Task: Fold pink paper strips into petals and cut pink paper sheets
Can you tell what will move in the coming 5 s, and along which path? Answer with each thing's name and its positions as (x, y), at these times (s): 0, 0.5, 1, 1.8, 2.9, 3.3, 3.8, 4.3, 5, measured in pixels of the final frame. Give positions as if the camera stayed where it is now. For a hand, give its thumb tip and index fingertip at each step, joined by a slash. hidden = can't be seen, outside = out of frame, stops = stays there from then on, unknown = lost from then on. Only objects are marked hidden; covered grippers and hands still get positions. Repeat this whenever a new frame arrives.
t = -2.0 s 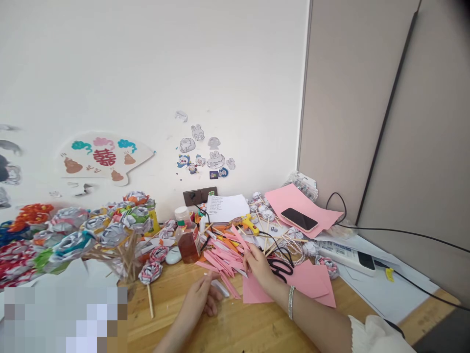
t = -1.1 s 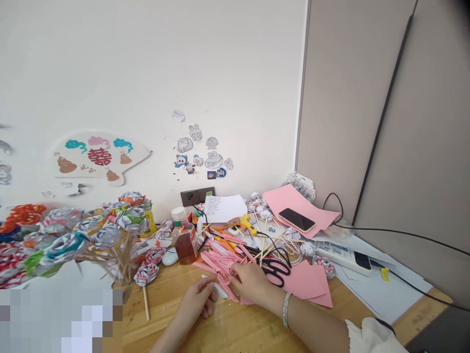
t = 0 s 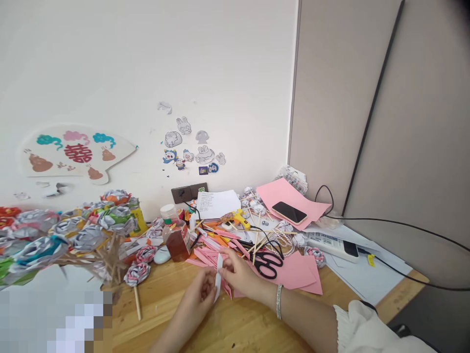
white folded paper strip: (218, 276) (218, 271) (221, 266) (206, 271) (204, 279) (204, 278) (223, 247) (217, 265) (212, 268)
left hand: (217, 285)/(218, 276) (224, 285)/(222, 292) (218, 282)/(223, 280) (195, 265)/(196, 258) (197, 267)/(196, 265) (194, 266)/(190, 263) (187, 266)/(188, 267) (195, 268)/(192, 266) (200, 273)/(198, 268)
right hand: (222, 272)/(217, 254) (219, 272)/(221, 266) (227, 258)/(230, 263) (222, 276)/(225, 283) (216, 285)/(220, 293) (216, 279)/(221, 288) (233, 247)/(237, 252) (230, 270)/(234, 273) (225, 269)/(229, 262)

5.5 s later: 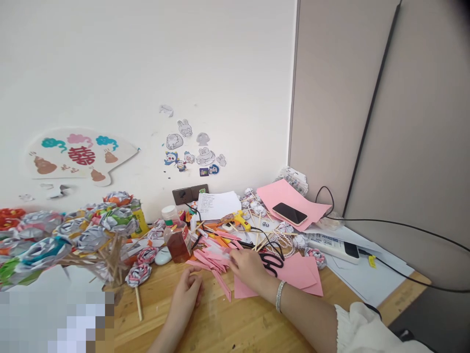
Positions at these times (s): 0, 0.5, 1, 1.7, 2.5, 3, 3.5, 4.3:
white folded paper strip: (227, 256) (240, 244) stops
left hand: (204, 274)/(201, 270) (201, 276)/(199, 270) (203, 276)/(204, 271) (215, 278)/(215, 280) (214, 278)/(217, 274) (204, 270)/(206, 275) (215, 276)/(216, 282) (216, 281)/(218, 281)
right hand: (232, 259)/(232, 259) (235, 258)/(235, 254) (232, 262)/(235, 264) (217, 290)/(220, 293) (218, 288)/(219, 298) (219, 273)/(231, 276) (216, 295)/(222, 300) (213, 291)/(222, 303)

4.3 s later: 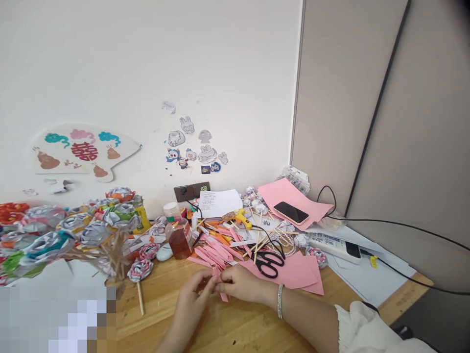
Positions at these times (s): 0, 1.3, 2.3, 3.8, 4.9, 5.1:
left hand: (217, 278)/(219, 277) (210, 269)/(214, 273) (213, 270)/(215, 277) (213, 269)/(213, 277) (221, 275)/(222, 279) (220, 275)/(220, 281)
right hand: (214, 288)/(222, 299) (218, 285)/(222, 279) (217, 276)/(219, 283) (227, 260)/(227, 261) (220, 284)/(224, 283) (221, 284)/(224, 284)

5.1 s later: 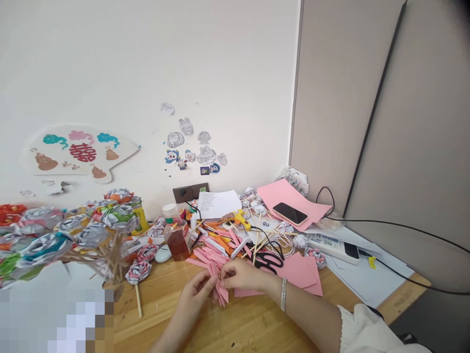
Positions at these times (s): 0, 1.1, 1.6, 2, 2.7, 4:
small bunch of folded pink strips: (218, 284) (220, 292) (220, 293) (222, 272) (219, 268) (221, 259)
left hand: (219, 277)/(219, 283) (223, 280)/(222, 295) (224, 282)/(222, 299) (225, 281)/(226, 293) (203, 289)/(213, 285) (205, 279)/(203, 267)
right hand: (220, 286)/(223, 286) (216, 273)/(212, 274) (220, 265)/(220, 273) (227, 253)/(226, 259) (225, 259)/(224, 265) (241, 244)/(242, 247)

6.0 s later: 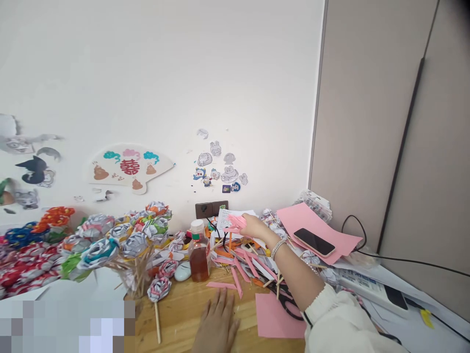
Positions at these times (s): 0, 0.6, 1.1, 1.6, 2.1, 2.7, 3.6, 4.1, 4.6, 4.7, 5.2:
pile of folded pink strips: (235, 226) (225, 256) (225, 256) (225, 256) (225, 256) (225, 256) (225, 256) (222, 251) (223, 251) (226, 253) (228, 249)
single folded pink strip: (221, 285) (221, 285) (221, 285) (221, 285) (221, 285) (218, 275) (222, 274) (222, 273) (217, 296) (215, 293) (221, 287)
left hand: (235, 319)/(235, 295) (236, 319)/(236, 296) (236, 319)/(236, 297) (236, 319)/(236, 297) (235, 316)/(233, 292) (222, 302)/(225, 291) (217, 293)/(225, 286) (212, 301)/(225, 288) (201, 300)/(206, 303) (199, 300)/(204, 301) (213, 292)/(219, 292)
right hand: (243, 232)/(242, 224) (221, 241)/(227, 226) (251, 278)/(249, 267) (238, 230)/(236, 229) (245, 288)/(238, 289) (237, 289)/(237, 292) (257, 267)/(252, 265) (231, 258)/(225, 259) (230, 271)/(229, 273) (231, 248)/(229, 250) (221, 288)/(224, 280)

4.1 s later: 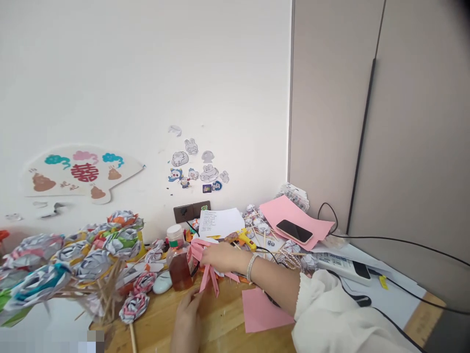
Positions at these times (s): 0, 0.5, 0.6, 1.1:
single folded pink strip: (205, 279) (200, 305) (198, 303) (204, 295)
left hand: (196, 310)/(210, 294) (183, 312)/(189, 314) (181, 313)/(187, 313) (196, 301)/(202, 299)
right hand: (215, 261)/(208, 264) (214, 275)/(213, 277) (213, 252)/(212, 253) (204, 296)/(208, 285)

